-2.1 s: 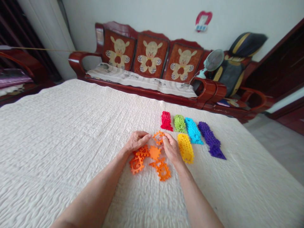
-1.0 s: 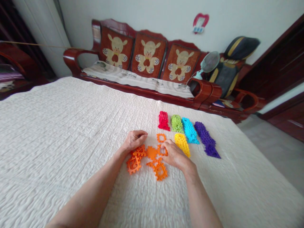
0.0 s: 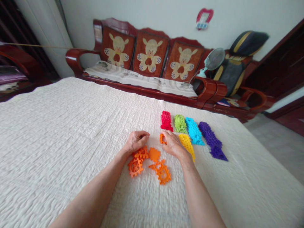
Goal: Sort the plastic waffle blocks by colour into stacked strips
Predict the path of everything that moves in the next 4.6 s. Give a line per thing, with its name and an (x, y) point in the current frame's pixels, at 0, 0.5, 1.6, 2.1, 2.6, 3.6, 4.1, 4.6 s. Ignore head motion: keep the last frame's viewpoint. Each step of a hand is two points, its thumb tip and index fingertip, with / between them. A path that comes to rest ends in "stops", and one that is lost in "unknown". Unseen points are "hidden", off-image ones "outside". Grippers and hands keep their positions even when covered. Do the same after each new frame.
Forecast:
solid orange square waffle block: (154, 155) (154, 155) (155, 154) (157, 150) (158, 149) (167, 138) stops
left hand: (148, 137)/(150, 137) (146, 135)/(148, 136) (146, 135)/(148, 135) (146, 135)/(148, 136) (146, 135)/(148, 136) (146, 135)/(148, 136) (146, 135)/(149, 136) (141, 127)/(143, 130)
right hand: (165, 144)/(160, 134) (165, 142)/(160, 132) (157, 160)/(152, 151) (159, 153)/(156, 143) (162, 150)/(155, 147) (170, 142)/(166, 132) (165, 142)/(163, 131) (164, 142)/(157, 129)

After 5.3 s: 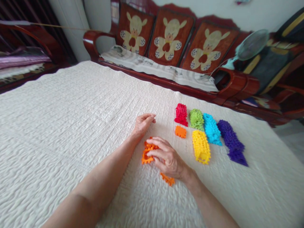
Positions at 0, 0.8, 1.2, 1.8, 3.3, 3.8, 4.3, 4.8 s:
orange square waffle frame: (149, 156) (171, 146) (170, 146) (182, 130) stops
orange square waffle frame: (168, 178) (168, 178) (168, 178) (168, 178) (168, 178) (170, 175) (178, 168) (169, 148)
right hand: (156, 156)/(147, 157) (169, 153)/(167, 139) (177, 152)/(164, 140) (183, 133)/(180, 124) (163, 143)/(159, 138) (173, 182)/(169, 163) (175, 168)/(175, 172) (177, 154)/(175, 143)

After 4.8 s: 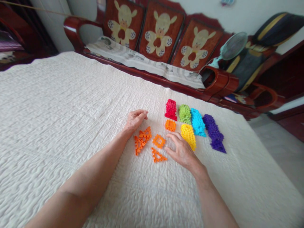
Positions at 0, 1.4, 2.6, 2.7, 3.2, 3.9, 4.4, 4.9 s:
orange square waffle frame: (159, 141) (171, 124) (172, 126) (172, 126) (171, 128) (163, 135) stops
right hand: (167, 147)/(165, 137) (173, 128)/(171, 118) (172, 130)/(170, 118) (173, 129)/(171, 121) (175, 128)/(174, 127) (171, 129)/(170, 117) (170, 129)/(168, 117) (169, 129)/(167, 118)

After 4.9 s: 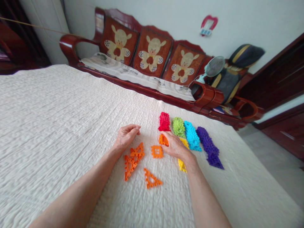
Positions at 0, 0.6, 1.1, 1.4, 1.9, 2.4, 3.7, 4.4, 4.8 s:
orange square waffle frame: (157, 151) (157, 151) (156, 151) (153, 155) (166, 139) stops
orange triangular waffle block: (152, 180) (152, 180) (152, 180) (152, 180) (152, 180) (152, 180) (152, 180) (167, 171) (166, 168)
left hand: (140, 128)/(141, 130) (140, 128)/(141, 130) (139, 128)/(141, 130) (140, 128)/(141, 130) (140, 128)/(141, 130) (140, 128)/(141, 130) (137, 161)/(138, 149) (146, 162)/(148, 153) (153, 159)/(154, 151)
right hand: (163, 145)/(160, 132) (164, 144)/(161, 132) (154, 157)/(154, 149) (155, 161)/(148, 147) (167, 146)/(163, 134) (171, 142)/(165, 130) (153, 173)/(152, 167) (164, 176)/(169, 165) (165, 175)/(169, 163)

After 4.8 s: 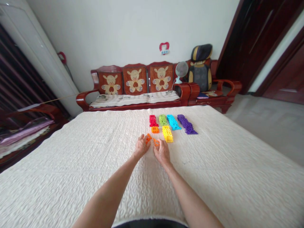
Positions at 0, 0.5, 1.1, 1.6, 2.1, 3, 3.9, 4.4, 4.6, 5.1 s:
orange triangular waffle block: (156, 142) (155, 144) (155, 146) (155, 146) (155, 141) hidden (156, 127) stops
left hand: (149, 142)/(149, 138) (137, 134)/(138, 133) (136, 132)/(137, 132) stops
right hand: (156, 146)/(157, 140) (158, 142)/(156, 145) (156, 149)/(155, 142) (157, 148)/(155, 143) (156, 143)/(155, 137) (152, 134)/(146, 130) (149, 137)/(144, 137) (151, 140)/(146, 141) (149, 142)/(145, 142) (151, 143)/(146, 141)

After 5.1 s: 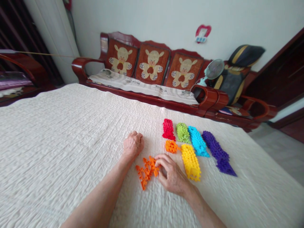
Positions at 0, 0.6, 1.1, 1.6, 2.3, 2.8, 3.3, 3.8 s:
orange triangular waffle block: (154, 166) (154, 164) (159, 166) (176, 144) (177, 147) stops
right hand: (163, 173)/(156, 169) (159, 173)/(155, 167) (161, 169)/(154, 158) (178, 149)/(171, 137) (166, 153)/(159, 146) (154, 173)/(141, 162) (151, 167)/(143, 160) (155, 162)/(146, 154)

